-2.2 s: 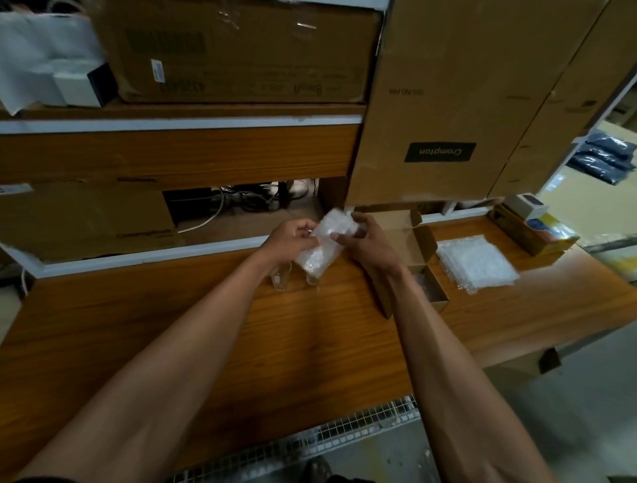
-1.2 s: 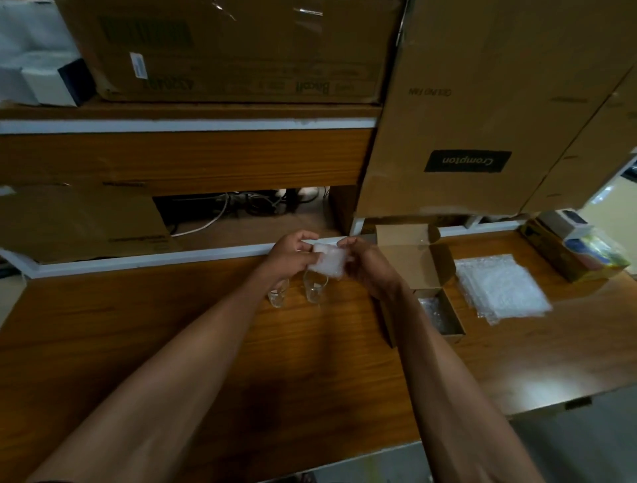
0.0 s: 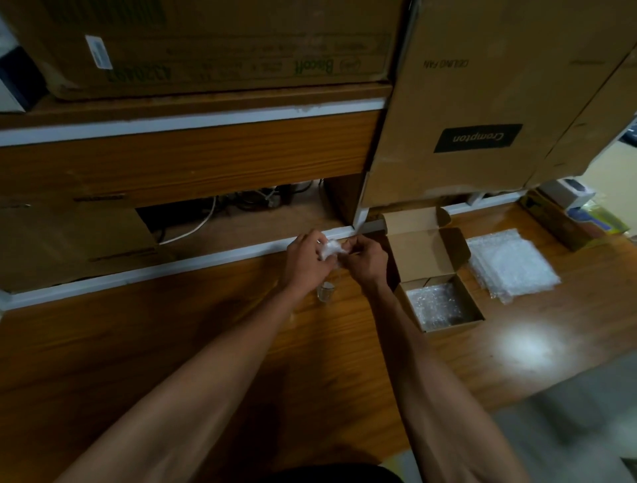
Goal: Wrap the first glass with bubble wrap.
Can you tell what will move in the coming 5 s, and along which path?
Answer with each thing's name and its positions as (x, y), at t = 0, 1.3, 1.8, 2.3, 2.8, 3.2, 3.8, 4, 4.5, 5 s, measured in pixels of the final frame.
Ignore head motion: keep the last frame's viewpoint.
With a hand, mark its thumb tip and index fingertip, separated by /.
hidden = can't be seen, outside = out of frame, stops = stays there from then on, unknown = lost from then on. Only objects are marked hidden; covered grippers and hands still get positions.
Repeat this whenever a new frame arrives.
clear bubble wrap sheet: (331, 250) (331, 267) (333, 281) (333, 291) (336, 292) stops
left hand: (333, 258)/(328, 245) (332, 272)/(337, 262) (331, 278)/(339, 274) (339, 283)/(339, 283) (335, 284)/(340, 283) (335, 312)/(340, 293) (336, 306)/(343, 294) (331, 307)/(340, 289) (329, 321)/(336, 299) (326, 317)/(333, 298)
right hand: (337, 256)/(343, 255) (338, 278)/(342, 253) (325, 292)/(333, 265) (331, 299)/(342, 261) (328, 301)/(336, 277) (336, 303)/(340, 277) stops

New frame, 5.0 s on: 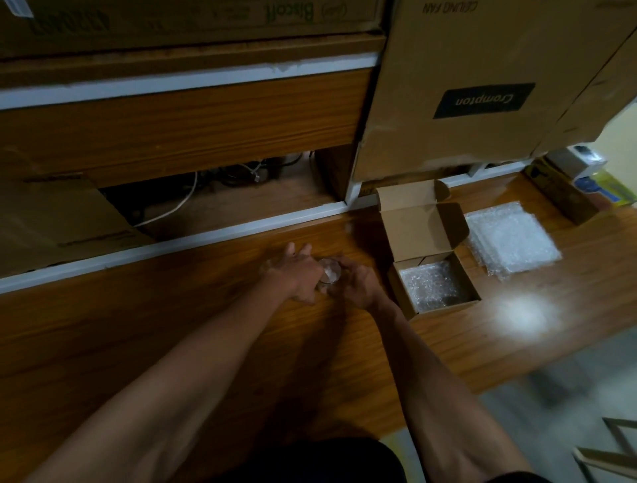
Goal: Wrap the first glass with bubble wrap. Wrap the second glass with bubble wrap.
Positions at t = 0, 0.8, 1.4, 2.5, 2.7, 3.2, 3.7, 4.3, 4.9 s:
clear bubble wrap sheet: (515, 240) (515, 240) (515, 240) (515, 240) (515, 240) (518, 233) (524, 227) (550, 214) (456, 227)
left hand: (314, 302)/(323, 281) (321, 306)/(330, 290) (329, 267)/(339, 252) (502, 241)/(496, 219) (502, 234)/(488, 214) (503, 224)/(499, 219) (522, 209)/(517, 193) (560, 186)/(536, 185) (445, 226)/(417, 202)
right hand: (324, 288)/(329, 260) (330, 281)/(335, 261) (358, 276)/(360, 251) (514, 253)/(519, 240) (505, 250)/(517, 237) (512, 243)/(518, 242) (523, 234)/(537, 222) (576, 206)/(560, 209) (483, 227)/(478, 226)

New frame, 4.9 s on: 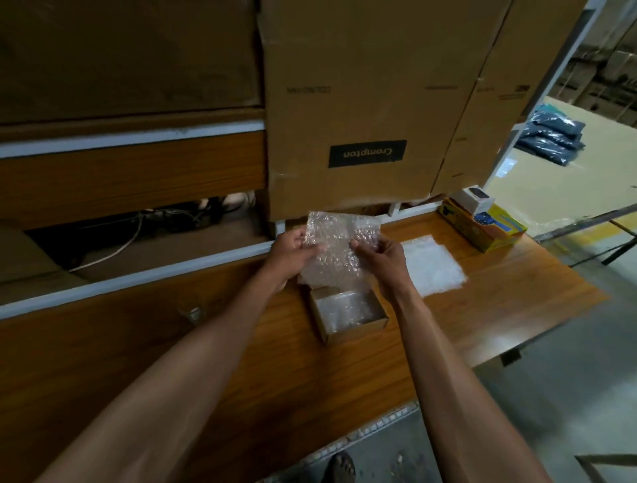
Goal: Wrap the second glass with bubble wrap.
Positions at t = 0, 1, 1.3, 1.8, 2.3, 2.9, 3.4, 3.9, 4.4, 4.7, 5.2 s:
clear bubble wrap sheet: (339, 249) (255, 281) (253, 279) (246, 287) (250, 281) (253, 283) (247, 276) (242, 268) (238, 261) (238, 269) (242, 298)
left hand: (325, 248)/(310, 231) (238, 283)/(236, 264) (232, 276)/(230, 271) (237, 275)/(236, 270) (232, 282)/(235, 268) (238, 280)/(237, 270) (232, 272)/(228, 262) (236, 268)/(230, 264) (246, 266)/(233, 260) (236, 271)/(231, 263) (240, 297)/(242, 294)
right hand: (352, 245)/(355, 247) (279, 281)/(279, 262) (272, 264)/(277, 273) (259, 260)/(262, 257) (252, 280)/(249, 271) (268, 277)/(257, 276) (257, 275)/(259, 266) (249, 266)/(246, 264) (248, 268)/(246, 262) (249, 278)/(241, 271) (237, 318)/(242, 285)

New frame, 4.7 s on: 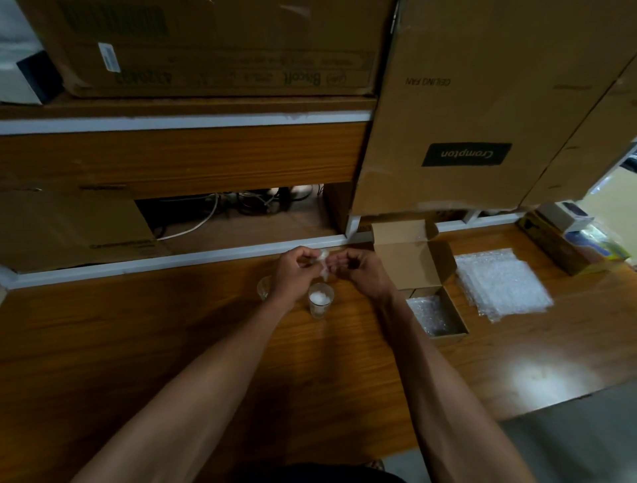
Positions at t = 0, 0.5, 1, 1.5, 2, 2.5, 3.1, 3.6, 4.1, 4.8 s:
clear bubble wrap sheet: (323, 262) (321, 291) (324, 299) stops
left hand: (324, 264)/(320, 256) (321, 290)/(323, 287) (318, 306)/(326, 295) (325, 311)/(326, 297) (328, 314)/(326, 306) (324, 315)/(321, 299) (327, 316)/(326, 298) (327, 313)/(325, 294) (328, 322)/(330, 297) (324, 318)/(320, 305)
right hand: (335, 273)/(329, 264) (315, 310)/(321, 277) (319, 314)/(324, 286) (319, 304)/(322, 284) (321, 311)/(325, 282) stops

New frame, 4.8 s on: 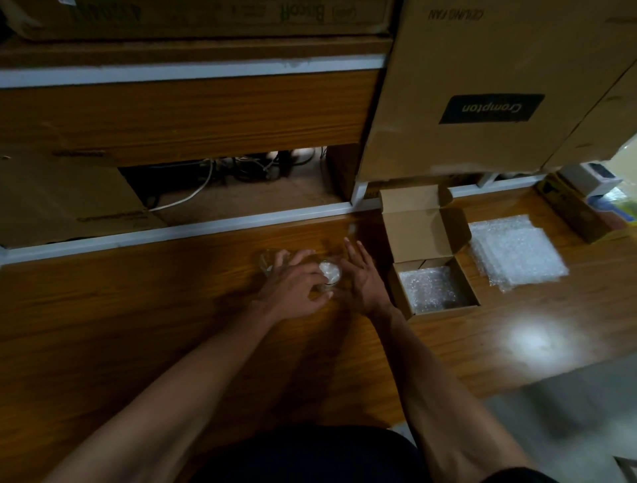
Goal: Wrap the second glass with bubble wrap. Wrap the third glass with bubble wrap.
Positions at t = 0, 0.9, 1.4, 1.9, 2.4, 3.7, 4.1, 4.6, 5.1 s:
clear bubble wrap sheet: (521, 252) (521, 252) (521, 252) (521, 252) (521, 252) (507, 250) (521, 246) (533, 227) (508, 230)
left hand: (330, 293)/(326, 279) (331, 298)/(331, 275) (359, 259)/(361, 258) (501, 265)/(500, 255) (497, 252)/(489, 239) (511, 233)/(501, 218) (511, 230)/(485, 201) (514, 218)/(493, 198) (509, 200)/(499, 216)
right hand: (326, 284)/(329, 252) (326, 284)/(330, 254) (375, 274)/(375, 263) (504, 272)/(508, 259) (503, 262)/(514, 257) (542, 256)/(544, 254) (572, 243)/(565, 240) (567, 215)/(555, 214) (560, 215)/(532, 209)

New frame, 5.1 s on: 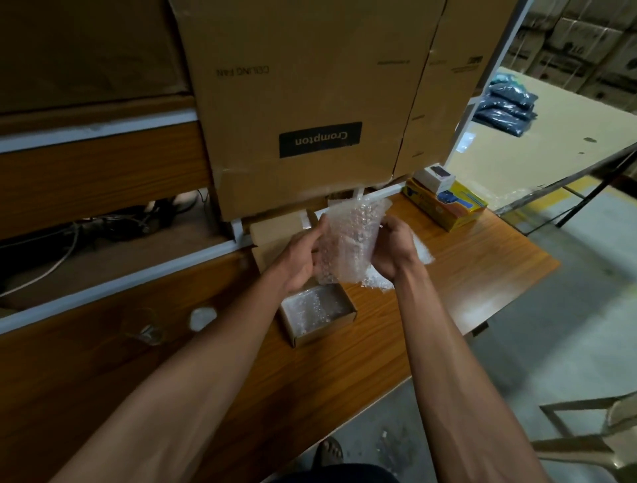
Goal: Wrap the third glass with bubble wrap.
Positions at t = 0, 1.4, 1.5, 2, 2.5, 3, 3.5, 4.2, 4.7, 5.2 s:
clear bubble wrap sheet: (349, 240) (229, 264) (228, 254) (224, 245) (210, 238) (197, 235) (202, 230) (199, 239) (201, 254) (190, 256)
left hand: (328, 217)/(336, 230) (205, 254)/(201, 244) (204, 255)/(195, 235) (171, 248)/(188, 240) (165, 220)/(169, 216) (180, 232)/(175, 225) (177, 225)/(166, 225) (185, 243)/(178, 228) (170, 249)/(173, 246) (169, 253)/(165, 239)
right hand: (376, 220)/(356, 219) (243, 257)/(243, 255) (243, 248)/(240, 244) (246, 231)/(236, 229) (233, 223)/(230, 211) (208, 201)/(217, 220) (204, 228)/(202, 225) (201, 233)/(200, 227) (213, 241)/(202, 240) (195, 249)/(192, 235)

